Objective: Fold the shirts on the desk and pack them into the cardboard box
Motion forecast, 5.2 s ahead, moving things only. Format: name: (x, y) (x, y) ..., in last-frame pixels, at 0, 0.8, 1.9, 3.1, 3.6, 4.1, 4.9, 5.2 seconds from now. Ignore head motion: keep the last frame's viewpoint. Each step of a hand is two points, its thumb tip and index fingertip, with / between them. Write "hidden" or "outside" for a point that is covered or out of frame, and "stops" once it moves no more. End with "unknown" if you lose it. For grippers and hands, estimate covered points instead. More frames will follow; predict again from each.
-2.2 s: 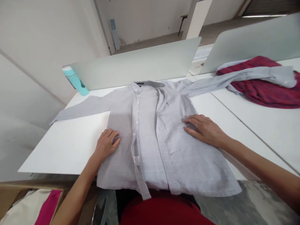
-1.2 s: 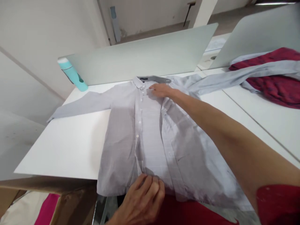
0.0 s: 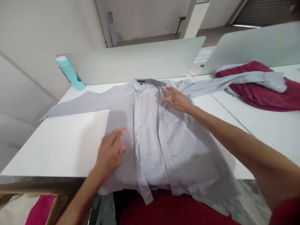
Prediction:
left hand: (124, 143)/(127, 131) (118, 102)/(117, 97) (135, 148)/(139, 137) (149, 147)/(151, 137) (155, 154)/(159, 144) (162, 170)/(162, 153) (100, 190)/(99, 178) (104, 189)/(99, 179)
right hand: (164, 99)/(161, 93) (181, 117)/(176, 109) (164, 149)/(154, 141) (136, 97)/(136, 97) (138, 88)/(139, 89) (144, 91)/(143, 92) (171, 136)/(165, 130) unknown

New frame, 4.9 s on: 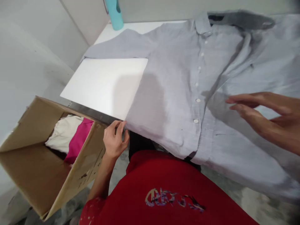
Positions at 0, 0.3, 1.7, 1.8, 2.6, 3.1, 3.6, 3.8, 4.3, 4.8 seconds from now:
light grey button-up shirt: (209, 84) (207, 84) (217, 85) (216, 85) (211, 88) (212, 88) (218, 85) stops
left hand: (124, 129)/(125, 121) (127, 130)/(124, 122) (123, 123)/(126, 119) (123, 123)/(126, 119) (120, 123)/(123, 120) (120, 124)/(123, 121) (140, 109)/(145, 98) (180, 88)/(187, 77) (195, 74)/(195, 67) (194, 81)/(198, 69)

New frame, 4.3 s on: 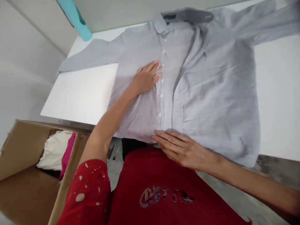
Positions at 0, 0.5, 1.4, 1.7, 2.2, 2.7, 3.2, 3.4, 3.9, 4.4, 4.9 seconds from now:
light grey button-up shirt: (172, 78) (172, 78) (172, 78) (172, 78) (172, 78) (172, 78) (169, 84) (169, 79) (166, 77) (166, 79) (165, 76)
left hand: (159, 72)/(159, 65) (160, 78)/(162, 67) (159, 76)/(160, 65) (159, 85)/(157, 71) (157, 107)/(157, 90) (179, 135)/(180, 113) (177, 116)/(171, 108) (172, 114)/(175, 114) (178, 116)/(176, 114) (170, 119)/(175, 120) (178, 123)/(181, 119)
right hand: (165, 148)/(156, 145) (164, 148)/(158, 146) (167, 140)/(164, 140) (169, 134)/(167, 132) (180, 117)/(174, 114) (214, 54)/(209, 51) (204, 18)/(207, 16) (194, 17)/(201, 19) (161, 12)/(166, 13) (180, 18)/(172, 17) (175, 21)/(171, 25)

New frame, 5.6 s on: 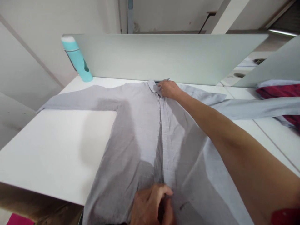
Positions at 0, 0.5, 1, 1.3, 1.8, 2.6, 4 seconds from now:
left hand: (158, 197)/(170, 196) (159, 194)/(167, 188) (161, 196)/(170, 192) (162, 196)/(173, 195) (162, 195)/(173, 195) (161, 197)/(172, 199) (165, 197)/(161, 180)
right hand: (162, 89)/(157, 87) (163, 90)/(158, 85) (170, 94)/(167, 94) (161, 94)/(160, 94) (161, 91)/(161, 92) (161, 92)/(160, 92) (183, 122)/(175, 116)

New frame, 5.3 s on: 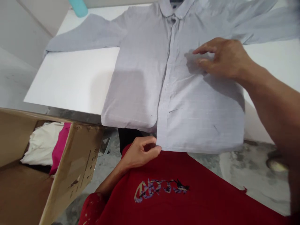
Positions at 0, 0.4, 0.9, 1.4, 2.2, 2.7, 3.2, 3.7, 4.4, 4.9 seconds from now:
light grey button-up shirt: (169, 72) (168, 72) (166, 72) (160, 73) (168, 67) stops
left hand: (159, 146)/(155, 155) (149, 135)/(150, 140) (158, 134)/(152, 142) (146, 132)/(147, 134) (275, 134)/(275, 101) (274, 125)/(278, 93) (275, 174)/(289, 143) (283, 139)/(282, 106) (275, 133)/(263, 116) (163, 31)/(163, 25)
right hand: (196, 62)/(191, 55) (201, 67)/(194, 60) (196, 60)/(189, 56) (210, 35)/(218, 33) (221, 31)/(225, 25) (222, 31)/(224, 26) (223, 31)/(225, 25) (222, 31)/(225, 27) (215, 40)/(217, 34) (210, 38)/(212, 37)

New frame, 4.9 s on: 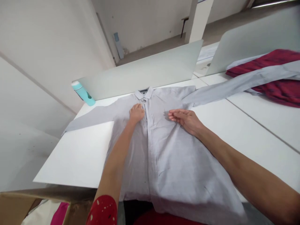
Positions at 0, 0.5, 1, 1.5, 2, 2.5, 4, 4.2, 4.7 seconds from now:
light grey button-up shirt: (151, 136) (151, 136) (151, 136) (156, 132) (157, 131) (157, 131) (155, 130) (155, 131) (154, 134)
left hand: (142, 109)/(142, 105) (145, 106)/(144, 102) (146, 107)/(145, 103) (146, 107)/(145, 103) (146, 107)/(145, 103) (147, 106)/(146, 103) (144, 107)/(145, 101) (145, 107)/(145, 101) (145, 106)/(147, 98)
right hand: (171, 114)/(171, 113) (169, 115)/(169, 114) (160, 109)/(160, 110) (150, 97)/(144, 95) (150, 97)/(148, 98) (149, 96)/(147, 98) (150, 102)/(147, 102) (150, 103)/(147, 103) (199, 89)/(195, 87)

